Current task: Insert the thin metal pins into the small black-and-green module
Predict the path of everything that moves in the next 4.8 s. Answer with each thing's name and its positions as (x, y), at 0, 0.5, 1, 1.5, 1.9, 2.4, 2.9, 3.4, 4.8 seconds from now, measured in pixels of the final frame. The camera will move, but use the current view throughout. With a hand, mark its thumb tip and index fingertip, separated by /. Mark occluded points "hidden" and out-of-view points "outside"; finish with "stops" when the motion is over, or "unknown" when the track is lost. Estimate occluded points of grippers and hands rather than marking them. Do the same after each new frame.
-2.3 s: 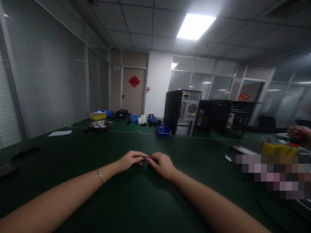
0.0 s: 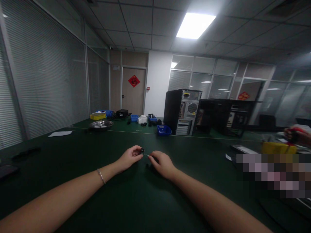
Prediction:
small black-and-green module: (141, 151) (142, 155) (142, 156) (145, 156) (145, 157) (145, 158) (142, 160) hidden (141, 162)
left hand: (145, 155)/(147, 151) (146, 157)/(147, 153) (146, 157)/(147, 154) (145, 157)/(147, 154) (146, 157)/(148, 154) (146, 157)/(147, 154) (146, 158)/(147, 158) (148, 166)/(149, 167) (147, 167)/(146, 162)
right hand: (149, 160)/(149, 159) (149, 159)/(150, 158) (149, 160)/(150, 158) (149, 160)/(150, 159) (149, 160)/(150, 160) (149, 160)/(150, 161) (150, 158)/(151, 157) (150, 159)/(150, 158) (149, 167)/(148, 163)

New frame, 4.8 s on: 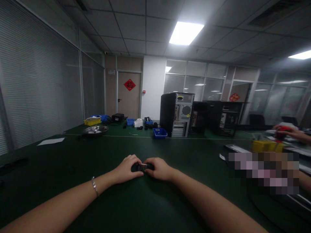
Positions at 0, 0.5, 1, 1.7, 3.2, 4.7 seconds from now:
small black-and-green module: (137, 167) (140, 163) (141, 165) (141, 164) (140, 163) (137, 160)
left hand: (142, 172)/(142, 167) (142, 167)/(143, 160) (143, 169)/(144, 163) (144, 165)/(145, 162) (143, 164)/(144, 161) (141, 162)/(142, 159)
right hand: (145, 171)/(144, 167) (144, 165)/(143, 161) (142, 168)/(142, 163) (141, 169)/(142, 162) (143, 165)/(144, 164) (145, 166)/(147, 164)

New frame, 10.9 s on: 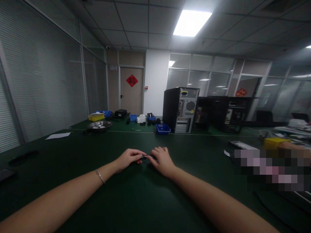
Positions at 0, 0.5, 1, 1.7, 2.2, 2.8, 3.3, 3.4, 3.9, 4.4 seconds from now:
thin metal pin tool: (147, 157) (146, 157) (148, 153) stops
left hand: (144, 156)/(146, 156) (143, 152)/(145, 150) (144, 153)/(146, 150) (143, 152)/(144, 151) (143, 152)/(145, 151) (143, 152)/(144, 151) (143, 151)/(144, 150) (143, 152)/(144, 150) (146, 160)/(147, 159) (147, 164)/(148, 164)

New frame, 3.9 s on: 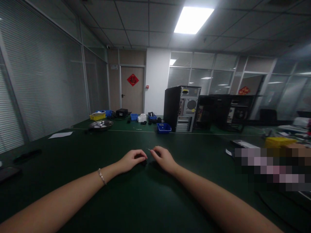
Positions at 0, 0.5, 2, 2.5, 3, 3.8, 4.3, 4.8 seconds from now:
small black-and-green module: (143, 161) hidden (142, 160) (146, 156) (146, 157) (147, 158) (143, 153) (140, 150)
thin metal pin tool: (150, 150) (149, 150) (148, 164) (149, 162) (149, 163) (148, 164) (145, 159) (147, 156)
left hand: (147, 158)/(147, 157) (148, 163)/(148, 163) (146, 165)/(147, 159) (147, 158)/(149, 152) (147, 162)/(148, 152) (147, 155)/(147, 153) (144, 151)/(145, 150) (144, 151)/(145, 148)
right hand: (151, 154)/(151, 153) (150, 154)/(151, 153) (147, 167)/(146, 162) (148, 159)/(148, 154) (148, 160)/(148, 154) (146, 162)/(144, 155) stops

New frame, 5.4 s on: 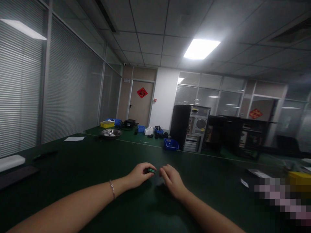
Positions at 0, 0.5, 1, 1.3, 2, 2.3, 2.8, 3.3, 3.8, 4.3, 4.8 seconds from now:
left hand: (156, 175)/(156, 171) (156, 176)/(157, 173) (156, 177)/(156, 174) (156, 176)/(157, 173) (156, 175)/(157, 171) (155, 174)/(156, 170) (155, 174)/(156, 173) (155, 173)/(157, 172) (153, 166)/(154, 164) (154, 169)/(155, 166) (155, 172)/(155, 170)

